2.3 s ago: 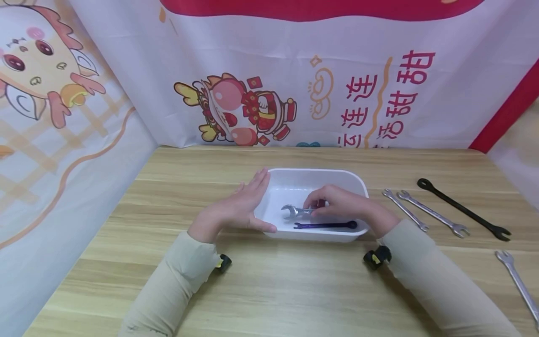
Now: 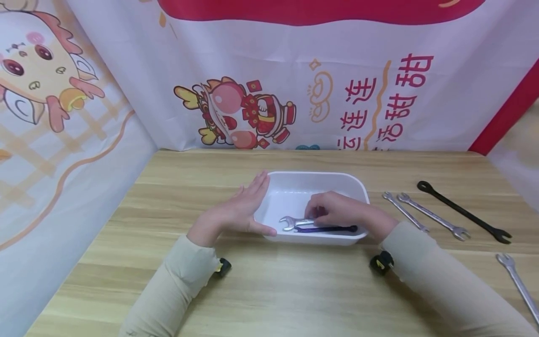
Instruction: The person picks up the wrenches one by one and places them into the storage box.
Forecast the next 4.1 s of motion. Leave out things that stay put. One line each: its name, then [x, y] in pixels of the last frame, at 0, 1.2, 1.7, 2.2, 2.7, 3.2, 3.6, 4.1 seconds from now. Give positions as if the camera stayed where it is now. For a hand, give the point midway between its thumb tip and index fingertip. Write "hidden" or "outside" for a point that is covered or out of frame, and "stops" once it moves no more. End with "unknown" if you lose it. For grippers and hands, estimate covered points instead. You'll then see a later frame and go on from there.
right hand: [304, 221] [310, 220] [312, 215] [323, 209] [349, 196] [384, 189] [416, 194] [449, 205]

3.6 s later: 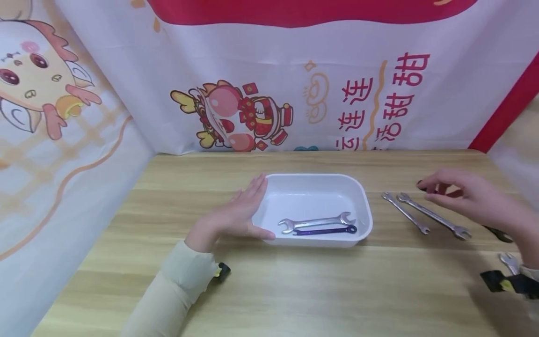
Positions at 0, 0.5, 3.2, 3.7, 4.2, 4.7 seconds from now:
medium silver open-end wrench: [526, 290] [526, 290] hidden [512, 271] [509, 264] [504, 262]
right hand: [415, 194] [448, 205] unknown

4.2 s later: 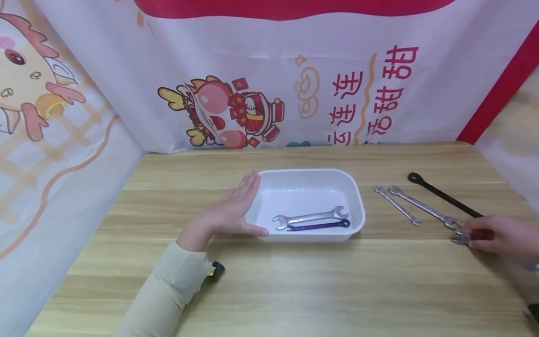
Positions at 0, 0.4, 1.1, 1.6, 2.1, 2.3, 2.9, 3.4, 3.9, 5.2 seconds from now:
medium silver open-end wrench: [495, 253] [491, 251] [491, 247] [494, 242] [495, 235] [497, 229] [493, 220] [479, 208] [463, 202] [417, 195]
right hand: [461, 242] [455, 241] [454, 235] [456, 232] [457, 224] [458, 220] [453, 209] [437, 203] [422, 200] [378, 197]

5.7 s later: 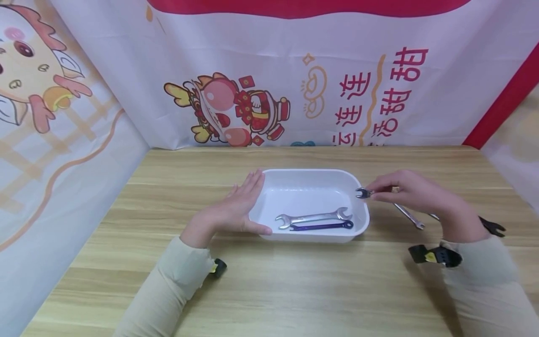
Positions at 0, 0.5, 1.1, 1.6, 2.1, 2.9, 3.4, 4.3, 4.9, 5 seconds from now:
medium silver open-end wrench: [402, 195] [382, 192] [365, 190] [352, 188] [337, 190] [330, 195] [326, 201] [323, 207] stops
right hand: [362, 197] [345, 196] [330, 194] [317, 193] [305, 197] [301, 203] [301, 206] [302, 210] stops

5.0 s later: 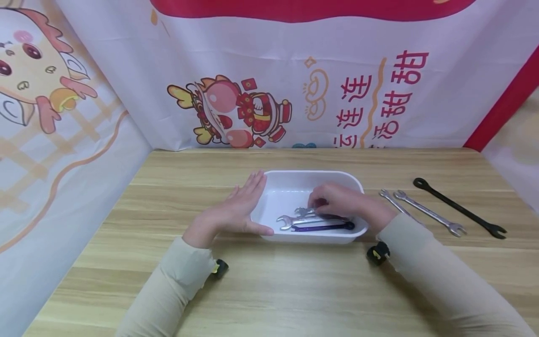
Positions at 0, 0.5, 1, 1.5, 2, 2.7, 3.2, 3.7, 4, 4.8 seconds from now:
right hand: [306, 212] [309, 212] [316, 208] [338, 202] [365, 194] [387, 191] [392, 197] [391, 203] [392, 205] [394, 210]

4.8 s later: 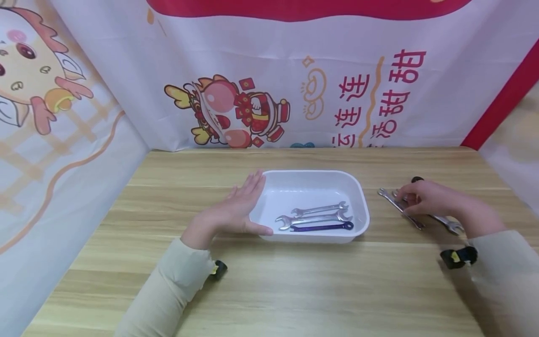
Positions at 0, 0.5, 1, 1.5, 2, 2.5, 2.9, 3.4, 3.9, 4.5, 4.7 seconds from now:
small silver open-end wrench: [401, 209] [400, 209] [399, 211] [397, 211] [398, 206] [406, 198] [413, 193] [415, 187] [412, 183] [402, 182] [398, 182]
right hand: [392, 209] [391, 211] [393, 214] [391, 214] [392, 210] [401, 202] [409, 197] [411, 192] [408, 188] [398, 186] [394, 186]

